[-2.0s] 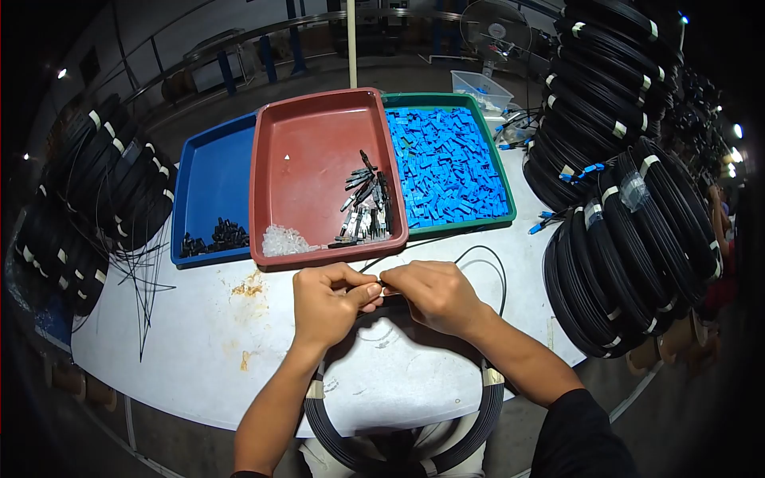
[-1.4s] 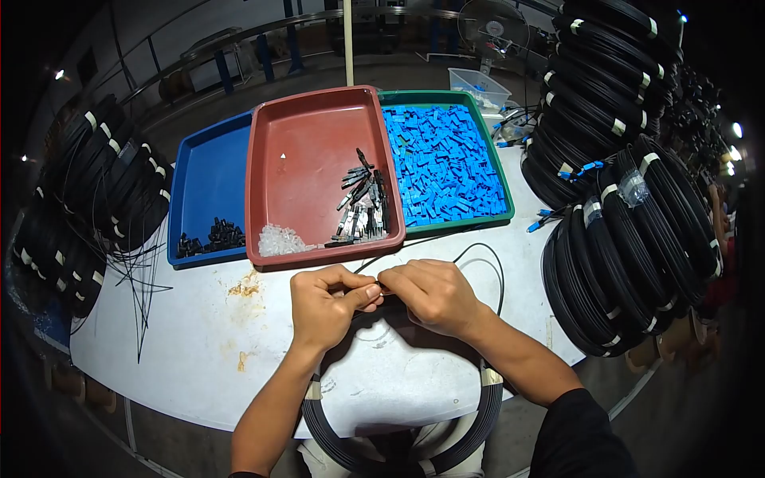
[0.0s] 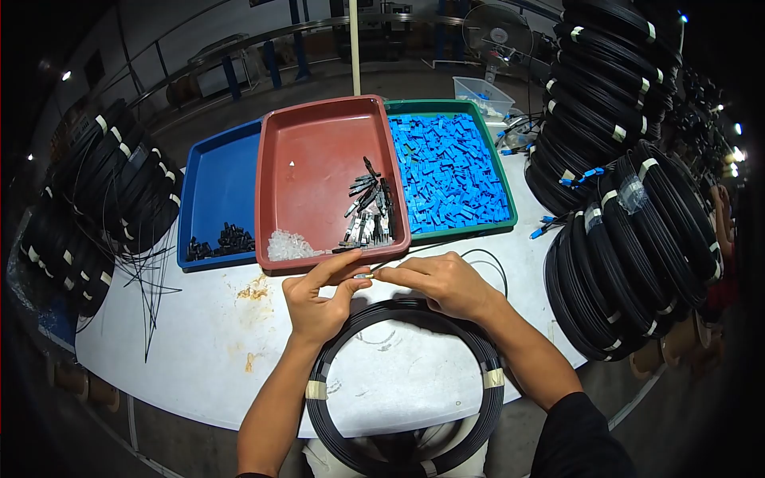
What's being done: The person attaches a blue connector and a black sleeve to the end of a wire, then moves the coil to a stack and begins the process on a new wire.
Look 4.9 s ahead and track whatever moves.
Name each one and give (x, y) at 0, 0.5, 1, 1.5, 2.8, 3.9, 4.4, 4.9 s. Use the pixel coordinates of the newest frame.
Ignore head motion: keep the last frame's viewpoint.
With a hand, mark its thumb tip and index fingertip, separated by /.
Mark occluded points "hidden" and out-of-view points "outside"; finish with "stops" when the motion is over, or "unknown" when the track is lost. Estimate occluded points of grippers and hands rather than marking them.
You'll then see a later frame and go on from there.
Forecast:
black cable coil with loose ends: (405, 387) (404, 387) (404, 388) (401, 390) (392, 378) hidden (396, 378) (395, 379)
black connector body: (371, 275) (367, 277) (366, 280) (374, 289) (374, 298) hidden (373, 302) (373, 302)
left hand: (361, 278)/(358, 250) (359, 278)/(356, 260) (364, 281)/(359, 261) (349, 290)/(348, 271) (286, 236)/(300, 233) (291, 233)/(302, 230) (289, 226)/(300, 222) (294, 235)/(296, 229)
right hand: (409, 288)/(377, 270) (413, 292)/(372, 270) (412, 296)/(376, 274) (401, 289)/(384, 279) (390, 298)/(381, 289) unknown

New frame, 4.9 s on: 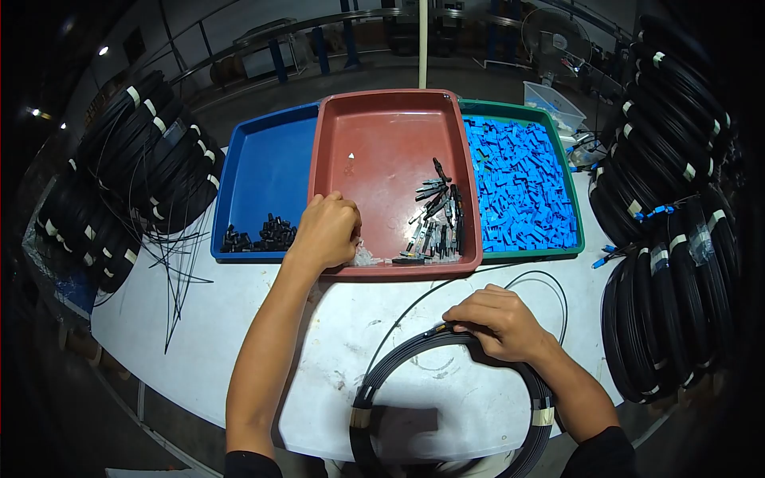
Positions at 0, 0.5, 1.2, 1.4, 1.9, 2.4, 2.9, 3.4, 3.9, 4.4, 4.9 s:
black connector body: (439, 329) (439, 329) (460, 296) (470, 285) (463, 291) (461, 293) (460, 297) (454, 313) (451, 319) (448, 324) (447, 324)
small clear plastic cap: hidden hidden (417, 268) (421, 277) (446, 292) (445, 293) (446, 297) (440, 316) (438, 324) stops
left hand: (349, 237)/(352, 231) (354, 248)/(355, 238) (415, 272)/(415, 264) (415, 280)/(417, 270) (436, 297)/(429, 262) (435, 300)/(432, 270) (438, 303)/(438, 277) (434, 318)/(439, 307) (438, 327)/(438, 316) (428, 324)/(436, 320) (420, 325)/(434, 321)
right hand: (459, 328)/(451, 318) (458, 329)/(452, 319) (475, 303)/(473, 291) (485, 290)/(481, 283) (482, 295)/(479, 287) (477, 299)/(479, 291) (475, 303)/(477, 295) (476, 311)/(470, 303) (469, 319)/(467, 310) (465, 325)/(464, 317) (463, 326)/(462, 318)

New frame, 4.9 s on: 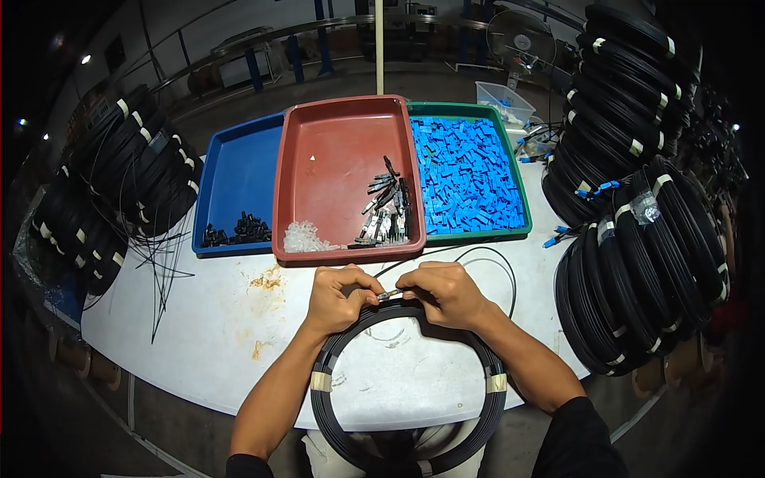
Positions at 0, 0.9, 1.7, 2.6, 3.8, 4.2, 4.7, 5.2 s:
black cable coil with loose ends: (409, 386) (407, 386) (413, 386) (429, 358) (435, 354) (436, 352) (431, 359) (416, 385)
black connector body: (391, 294) (392, 294) (397, 277) (459, 227) (448, 232) (449, 233) (444, 233) (410, 248)
small clear plastic cap: (379, 298) (380, 298) (384, 278) (447, 224) (437, 229) (437, 230) (433, 232) (394, 247)
left hand: (368, 297)/(379, 292) (367, 296)/(380, 291) (378, 284)/(377, 274) (437, 189)/(444, 180) (456, 194)/(462, 189) (466, 192)/(479, 185) (468, 184)/(472, 175) (376, 230)/(378, 227)
right hand: (406, 296)/(402, 287) (407, 296)/(403, 286) (413, 283)/(410, 272) (463, 231)/(465, 228) (456, 238)/(460, 236) (453, 239)/(459, 237) (452, 239)/(456, 235) (430, 256)/(427, 247)

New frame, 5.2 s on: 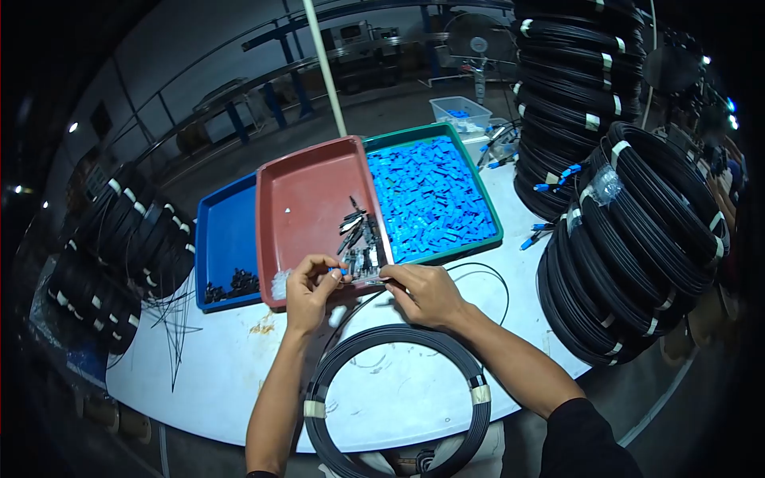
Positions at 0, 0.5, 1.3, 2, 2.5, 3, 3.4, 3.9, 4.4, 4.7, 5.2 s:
black cable coil with loose ends: (397, 404) (390, 406) (388, 406) (387, 405) (388, 406) (387, 405) (387, 406) (396, 405) (402, 392) (403, 377) (403, 368)
black connector body: (372, 281) (358, 303) (358, 306) (362, 301) (367, 313) (369, 310) (369, 315) (364, 304) (398, 265) (402, 260) (395, 265)
small clear plastic cap: (357, 282) hidden hidden (350, 304) hidden hidden hidden (350, 307) (383, 264) (389, 259) (381, 263)
blue connector housing: (339, 271) (339, 307) (344, 307) (335, 306) (350, 318) (354, 317) (353, 322) (326, 312) hidden hidden hidden
left hand: (339, 269)/(341, 266) (349, 308)/(346, 294) (350, 312)/(348, 299) (344, 308)/(326, 274) (362, 321)/(346, 282) (354, 319)/(352, 310) (353, 324)/(351, 314) (328, 314)/(328, 309) (391, 231)/(391, 222) (412, 175)/(416, 153) (406, 202)/(406, 196)
right hand: (392, 285)/(388, 277) (386, 312)/(363, 298) (373, 325)/(362, 310) (378, 306)/(376, 295) (377, 313)/(373, 304) (379, 313)/(377, 303) (380, 314)/(374, 307) (378, 308)/(378, 299) (407, 271)/(412, 265) (413, 266)/(417, 262) (409, 272)/(412, 266)

